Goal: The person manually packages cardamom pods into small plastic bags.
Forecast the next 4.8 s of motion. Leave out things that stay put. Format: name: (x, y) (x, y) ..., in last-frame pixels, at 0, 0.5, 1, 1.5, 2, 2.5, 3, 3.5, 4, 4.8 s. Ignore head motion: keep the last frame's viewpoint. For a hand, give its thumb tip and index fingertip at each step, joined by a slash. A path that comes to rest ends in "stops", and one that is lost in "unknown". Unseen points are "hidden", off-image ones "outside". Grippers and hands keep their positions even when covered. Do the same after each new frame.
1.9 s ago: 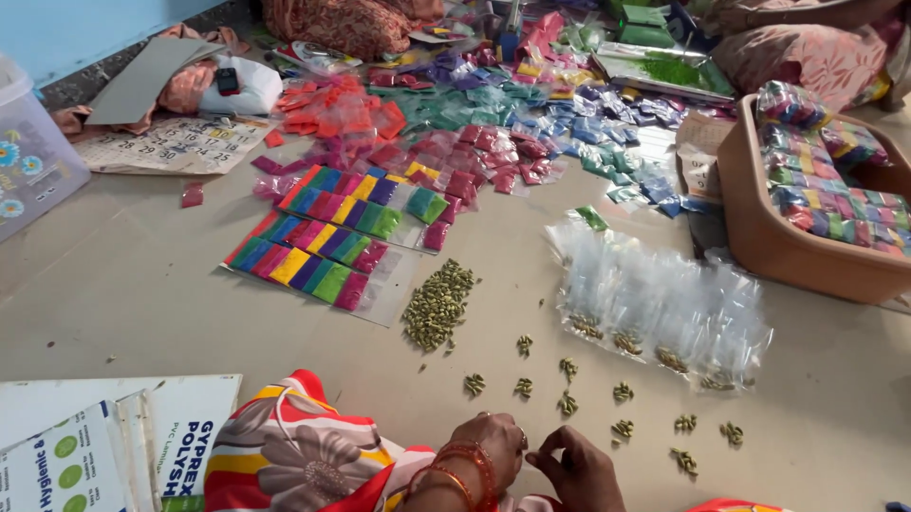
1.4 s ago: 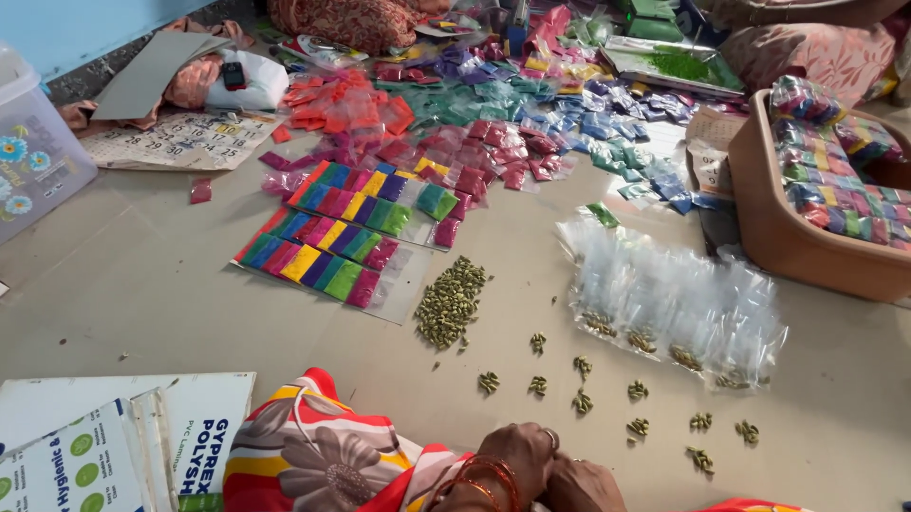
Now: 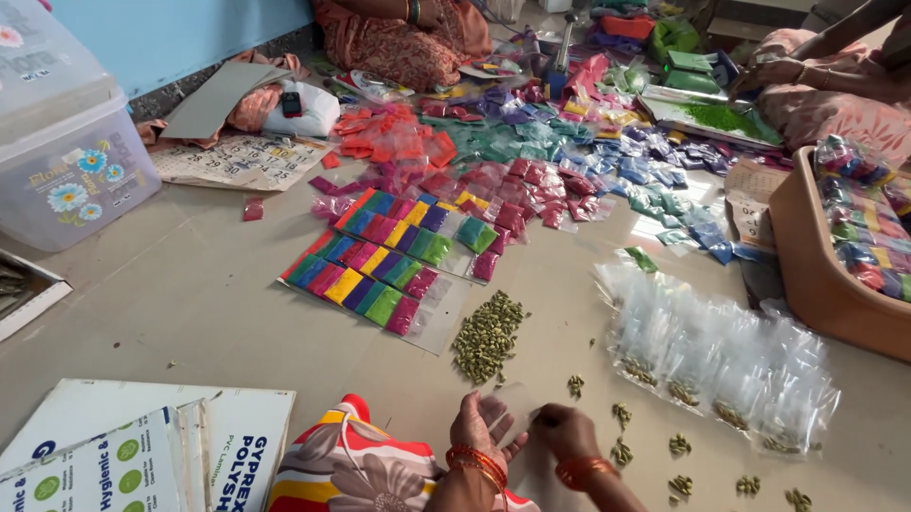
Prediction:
small clear plastic bag: (504, 412) (494, 428) (491, 432) (501, 437) (515, 439) (756, 426) (834, 435) (842, 447) stops
small bunch of cardamom pods: (538, 421) (547, 388) (538, 404) (529, 419) (520, 434) hidden hidden hidden hidden hidden
left hand: (473, 392)/(491, 402) (476, 396)/(496, 403) (474, 394)/(497, 401) (491, 403)/(513, 412) (503, 399)/(526, 415) (560, 458)/(546, 457) (552, 496)/(513, 439) (532, 476)/(519, 446) (539, 487)/(525, 444) (576, 462)/(570, 460)
right hand: (538, 422)/(534, 414) (547, 393)/(542, 394) (568, 423)/(575, 423) (580, 425)/(589, 422) (551, 404)/(562, 414) (779, 438)/(760, 427) (859, 448)/(836, 434) (705, 440)/(702, 434) (579, 509)/(591, 498) (590, 470)/(599, 455)

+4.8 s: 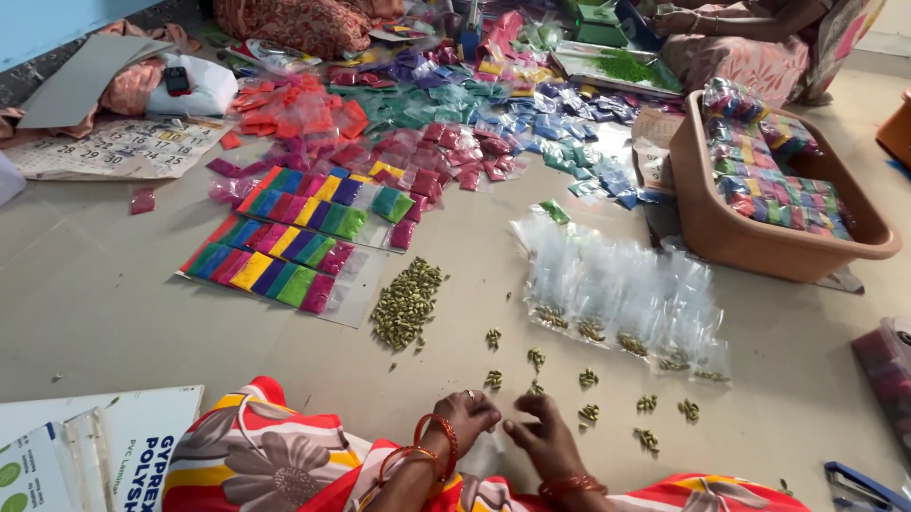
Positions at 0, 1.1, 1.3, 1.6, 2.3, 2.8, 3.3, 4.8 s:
small clear plastic bag: (484, 449) (501, 426) (505, 416) (492, 406) (462, 383) (459, 383) (460, 384) (669, 348)
small bunch of cardamom pods: (492, 338) (492, 338) (492, 338) (492, 338) (497, 348) (500, 354) (524, 351) (662, 359)
left hand: (497, 417)/(493, 417) (494, 427)/(491, 425) (498, 429)/(490, 428) (513, 424)/(512, 420) (426, 361)/(441, 369) (426, 358)/(439, 368) (427, 358)/(440, 369) (478, 453)/(445, 400)
right hand: (510, 422)/(519, 408) (509, 455)/(503, 431) (504, 458)/(504, 428) (506, 469)/(507, 448) (506, 349)/(486, 325) (507, 357)/(496, 350) (526, 336)/(523, 335) (677, 343)/(668, 345)

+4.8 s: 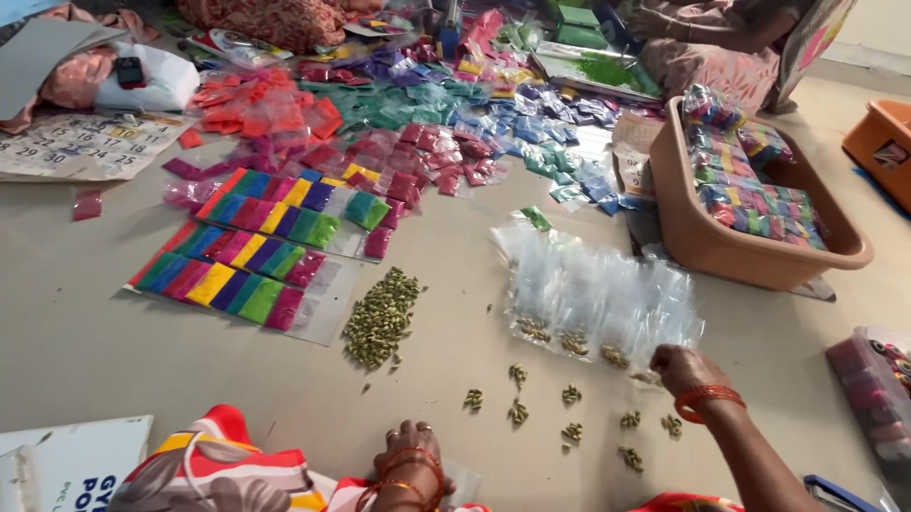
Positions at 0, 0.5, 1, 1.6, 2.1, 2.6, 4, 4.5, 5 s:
small clear plastic bag: hidden (716, 398) (699, 396) (661, 379) stops
small clear plastic bag: hidden hidden hidden hidden (457, 469) (468, 481) (422, 414) (426, 428) (429, 429)
small bunch of cardamom pods: (473, 400) (473, 400) (473, 400) (473, 400) (473, 400) (473, 400) hidden (475, 432) (502, 448)
right hand: (661, 362)/(652, 363) (716, 376)/(749, 376) (744, 381)/(757, 386) (695, 382)/(707, 370) (495, 437)/(491, 422) (487, 454)/(490, 442) (479, 409)/(461, 385) (485, 448)/(470, 430) (510, 433)/(510, 431)

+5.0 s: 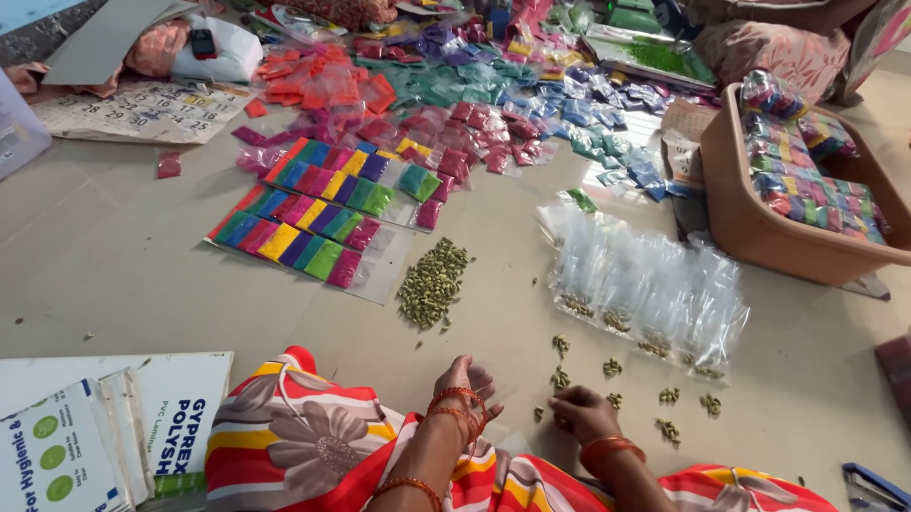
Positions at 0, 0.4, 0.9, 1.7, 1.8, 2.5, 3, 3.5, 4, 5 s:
small clear plastic bag: (484, 387) (483, 394) (501, 385) (593, 307) (589, 308) hidden hidden hidden hidden hidden
small clear plastic bag: hidden hidden hidden hidden hidden hidden (513, 435) (506, 435) (514, 399) (534, 400)
small bunch of cardamom pods: (549, 411) (545, 410) (538, 360) (586, 324) hidden hidden hidden hidden hidden hidden
left hand: (466, 357)/(479, 371) (464, 366)/(481, 381) (479, 361)/(502, 376) (467, 411)/(456, 388) (469, 415)/(457, 389) (476, 376)/(475, 395) (514, 413)/(509, 410) (495, 408)/(493, 400) (515, 413)/(518, 383) (523, 408)/(519, 403)
right hand: (557, 398)/(557, 397) (543, 419)/(541, 410) (528, 359)/(530, 360) (605, 288)/(604, 283) (591, 306)/(592, 302) (515, 448)/(513, 444) (528, 411)/(528, 402) (521, 444)/(517, 416) (539, 403)/(535, 396) (527, 440)/(528, 413)

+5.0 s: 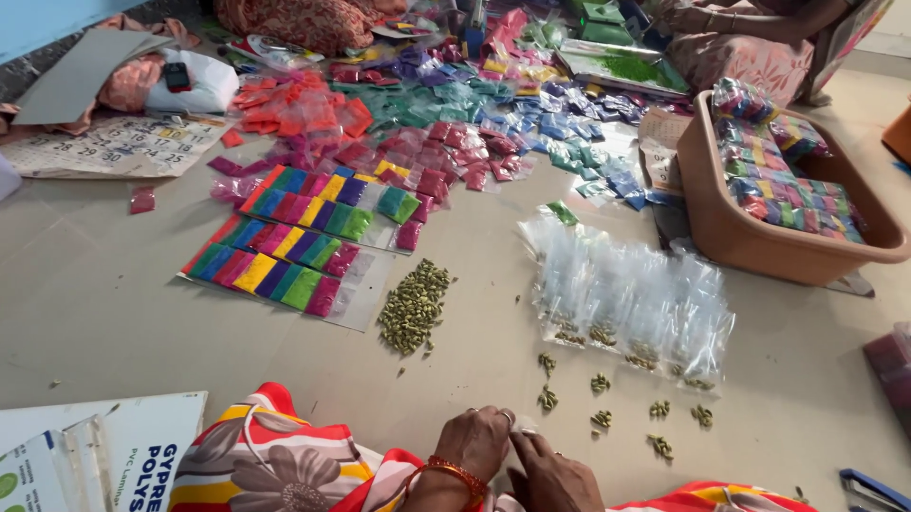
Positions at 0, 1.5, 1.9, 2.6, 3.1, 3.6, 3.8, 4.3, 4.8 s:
small clear plastic bag: (521, 425) (486, 420) (490, 407) (588, 335) (563, 318) stops
small clear plastic bag: hidden hidden hidden hidden hidden (526, 464) (528, 462) (513, 449) (517, 434)
small bunch of cardamom pods: (547, 398) (555, 417) (514, 389) (587, 351) (565, 334) stops
left hand: (509, 436)/(506, 430) (469, 387)/(482, 405) (470, 382)/(490, 400) (491, 460)/(487, 450) (494, 469)/(495, 462) (517, 445)/(508, 444) (530, 456)/(518, 446) (523, 409)/(514, 407) (509, 421)/(507, 424)
right hand: (516, 469)/(517, 439) (554, 410)/(552, 402) (514, 386)/(517, 381) (608, 332)/(601, 336) (570, 306)/(570, 302) (534, 446)/(531, 422) (544, 448)/(547, 442) (558, 428)/(555, 436) (529, 442)/(532, 420)

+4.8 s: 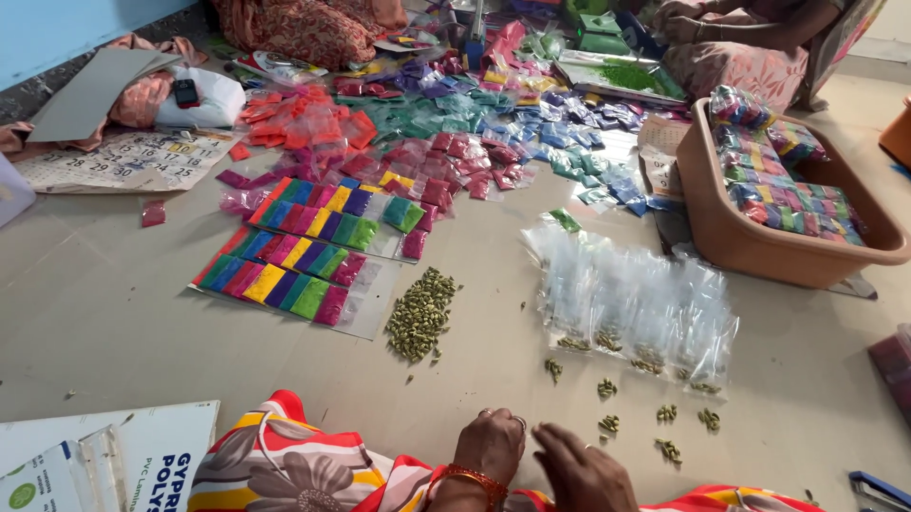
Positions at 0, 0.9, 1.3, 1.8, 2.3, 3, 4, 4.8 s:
small clear plastic bag: (709, 367) (709, 367) (709, 367) (709, 367) (709, 367) (709, 367) (709, 367) (710, 410)
small clear plastic bag: (527, 448) (488, 417) (494, 416) (495, 416) (491, 420) (491, 413) (619, 342) (616, 344)
small bunch of cardamom pods: (552, 370) (552, 370) (559, 386) (567, 407) (565, 415) (483, 415) (612, 361) (615, 359)
left hand: (518, 435)/(516, 437) (467, 383)/(479, 398) (467, 380)/(483, 395) (465, 383)/(482, 398) (467, 384)/(484, 400) (468, 382)/(492, 403) (504, 404)/(510, 425) (505, 405)/(510, 420)
right hand: (539, 456)/(541, 433) (553, 388)/(540, 370) (566, 396)/(545, 363) (568, 408)/(564, 400) (557, 416)/(558, 411) (518, 388)/(521, 380) (636, 316)/(634, 304) (703, 448)/(717, 402)

